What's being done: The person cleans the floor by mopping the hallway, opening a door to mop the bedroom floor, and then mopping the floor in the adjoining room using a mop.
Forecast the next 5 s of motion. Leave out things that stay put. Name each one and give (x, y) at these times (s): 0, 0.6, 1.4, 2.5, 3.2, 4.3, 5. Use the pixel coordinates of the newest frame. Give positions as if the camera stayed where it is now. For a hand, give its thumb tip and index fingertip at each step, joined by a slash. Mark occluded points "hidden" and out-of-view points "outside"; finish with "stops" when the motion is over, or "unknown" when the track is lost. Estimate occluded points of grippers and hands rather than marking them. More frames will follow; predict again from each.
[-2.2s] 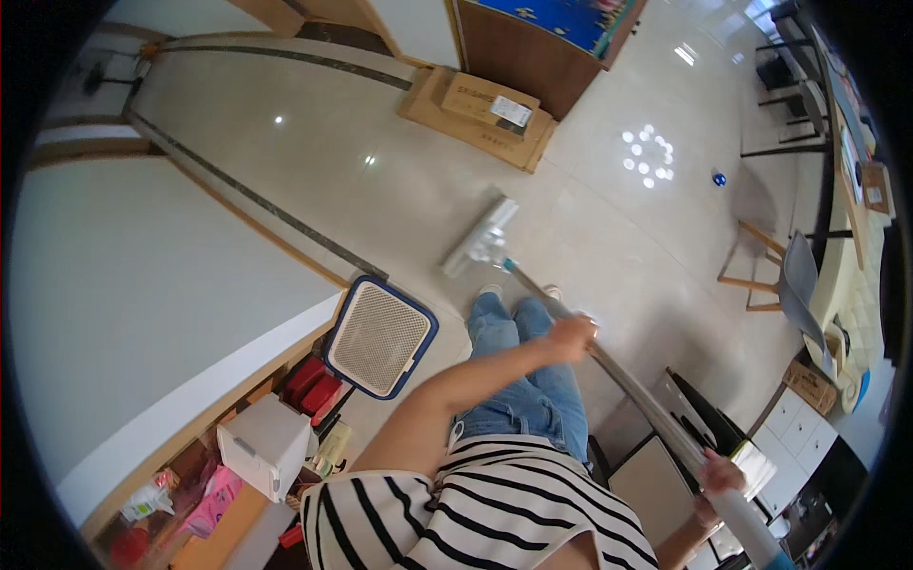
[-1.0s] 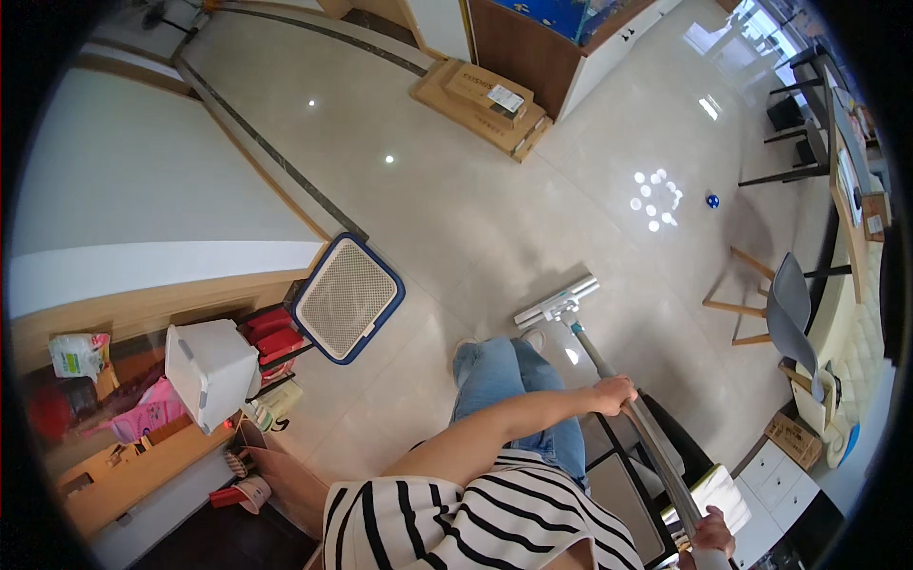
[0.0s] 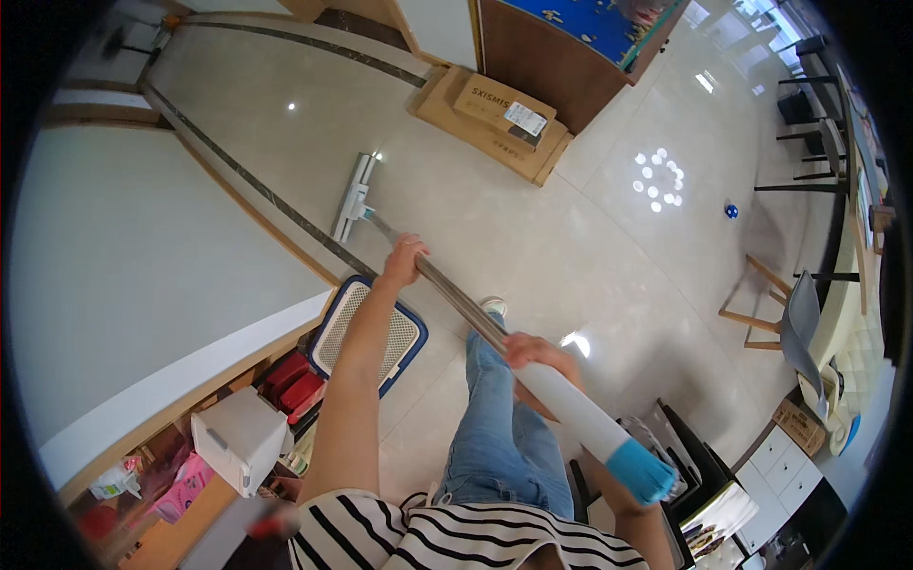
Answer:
sponge mop with metal pole and white and blue grip: (439, 281) (653, 461) (513, 395) (602, 522) (417, 518) outside outside
left hand: (419, 261)/(426, 254) (639, 443)/(642, 438) (490, 344)/(493, 344) (595, 497)/(596, 496) (418, 489)/(415, 485) (435, 523)/(430, 522) (362, 557)/(359, 557)
right hand: (518, 385)/(515, 367) (691, 559)/(702, 548) (586, 496)/(594, 493) outside (457, 564)/(445, 564) outside outside

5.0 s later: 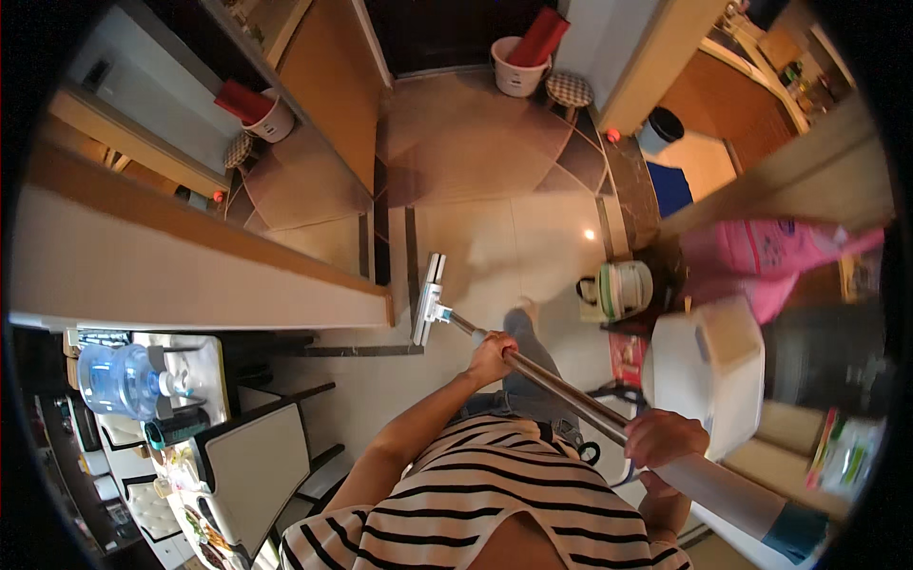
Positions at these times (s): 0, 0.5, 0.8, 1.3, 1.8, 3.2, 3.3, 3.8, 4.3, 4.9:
sponge mop with metal pole and white and blue grip: (526, 368) (535, 159) (483, 163) (406, 163) (404, 180) (502, 342) (511, 359) (533, 443) (462, 338) (516, 444)
left hand: (509, 357)/(513, 354) (514, 197)/(512, 196) (466, 176)/(468, 174) (394, 164)/(396, 164) (391, 178)/(393, 175) (486, 340)/(491, 335) (495, 352)/(499, 348) (524, 434)/(527, 433) (457, 328)/(461, 324) (512, 436)/(516, 435)
right hand: (635, 470)/(651, 459) (667, 118)/(649, 142) (555, 203)/(543, 191) (434, 220)/(435, 202) (425, 237)/(432, 214) (588, 422)/(575, 396) (588, 444)/(578, 417) (587, 568)/(590, 538) (490, 455)/(492, 420) outside/(566, 539)

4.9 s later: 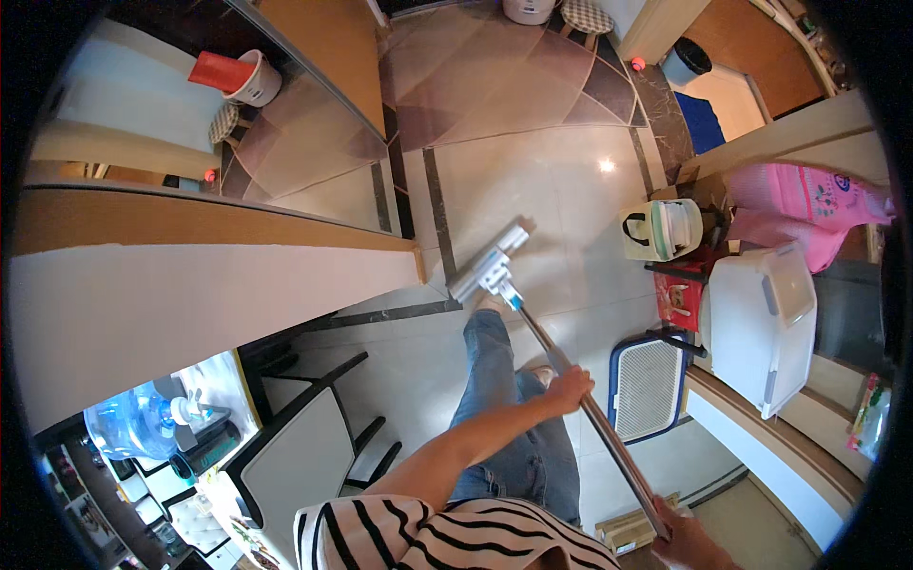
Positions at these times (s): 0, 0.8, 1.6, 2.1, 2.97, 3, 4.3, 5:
sponge mop with metal pole and white and blue grip: (591, 408) (545, 238) (620, 447) (510, 393) (661, 406) (668, 402) (513, 8) outside
left hand: (579, 394)/(583, 393) (526, 231)/(527, 229) (597, 426)/(601, 425) (476, 380)/(475, 373) (632, 379)/(636, 376) (637, 376)/(641, 373) (476, 70)/(478, 68) outside
right hand: (659, 542)/(656, 502) (630, 350)/(646, 339) (689, 553)/(699, 543) (637, 438)/(623, 440) (745, 497)/(757, 490) (750, 497)/(763, 489) outside outside

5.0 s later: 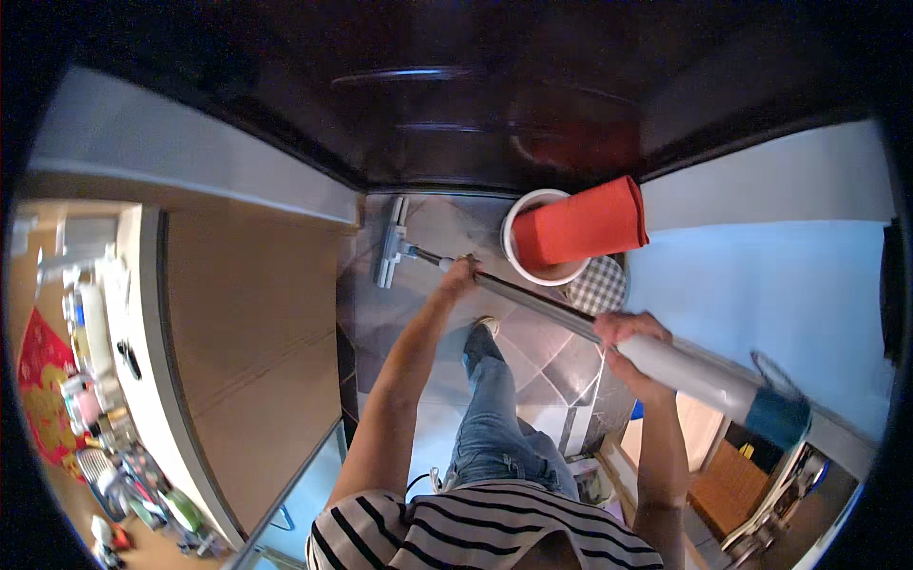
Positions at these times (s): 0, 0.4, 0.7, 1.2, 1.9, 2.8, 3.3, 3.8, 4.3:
sponge mop with metal pole and white and blue grip: (502, 288) (574, 385) (555, 429) (576, 512) (505, 553) (574, 552) (533, 484) (578, 545) (565, 562)
left hand: (479, 277)/(478, 276) (547, 363)/(545, 360) (528, 396)/(529, 396) (561, 474)/(561, 476) (483, 514)/(491, 516) (558, 526)/(560, 527) (507, 428)/(507, 427) (562, 513)/(563, 513) (550, 534)/(555, 535)
right hand: (605, 358)/(619, 341) (648, 488)/(661, 487) (604, 536)/(616, 532) outside outside outside (555, 556)/(563, 552) outside outside

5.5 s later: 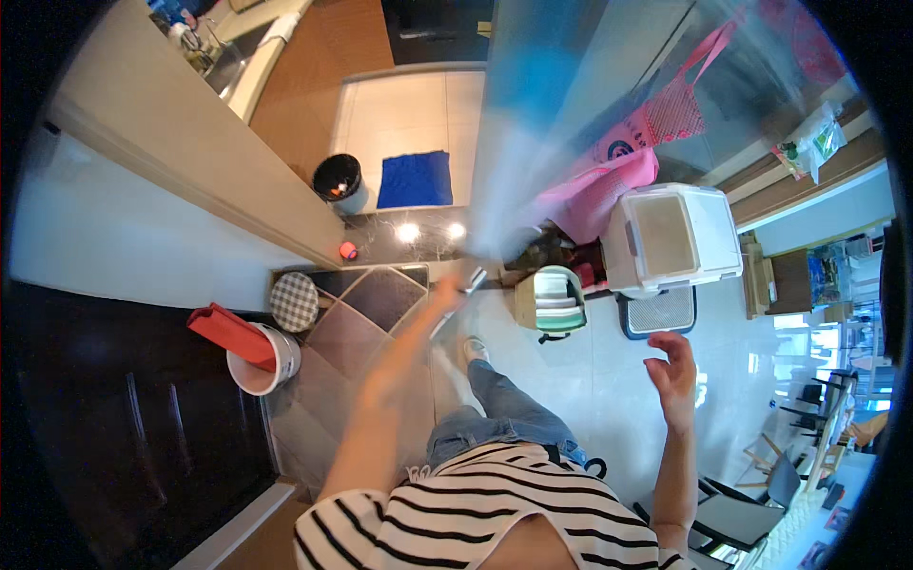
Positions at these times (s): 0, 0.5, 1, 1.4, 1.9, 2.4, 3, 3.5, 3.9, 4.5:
sponge mop with metal pole and white and blue grip: (468, 282) (207, 288) (166, 350) (129, 356) (119, 394) (146, 429) (256, 341) (249, 347) (276, 298) (363, 381)
right hand: (646, 369)/(654, 346) (488, 296)/(484, 292) (407, 282)/(403, 284) (387, 341)/(386, 337) (349, 373)/(344, 373) (322, 248)/(325, 243) (329, 149)/(326, 149) (303, 175)/(311, 173) (215, 215)/(202, 229) (366, 359)/(359, 348)

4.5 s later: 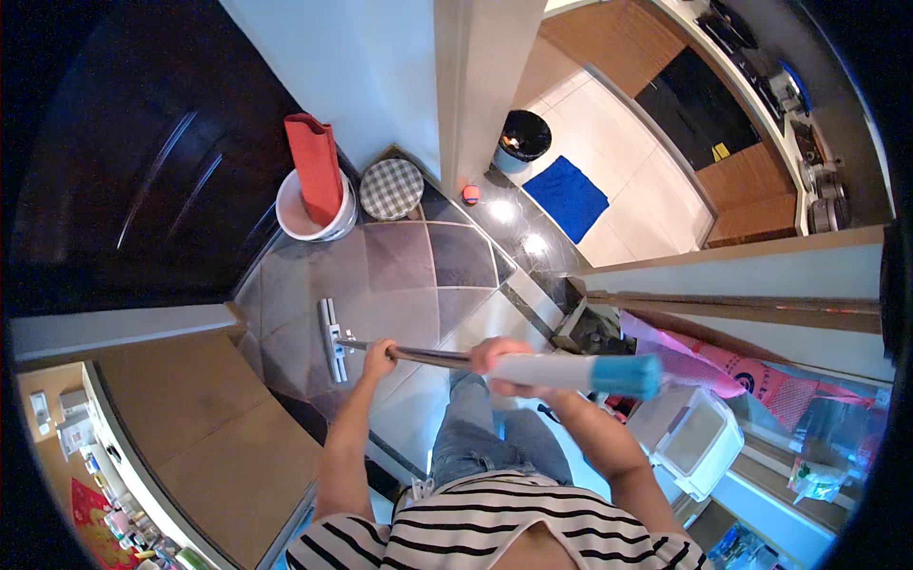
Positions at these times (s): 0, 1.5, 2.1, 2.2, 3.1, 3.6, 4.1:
sponge mop with metal pole and white and blue grip: (425, 356) (539, 549) (535, 503) (536, 527) (527, 524) (584, 563) outside
left hand: (402, 360)/(399, 354) (518, 519)/(522, 518) (515, 463)/(520, 463) (516, 490)/(521, 490) (497, 486)/(504, 483) (560, 532)/(563, 531) (573, 550)/(574, 552)
right hand: (499, 391)/(500, 376) outside outside outside outside outside outside

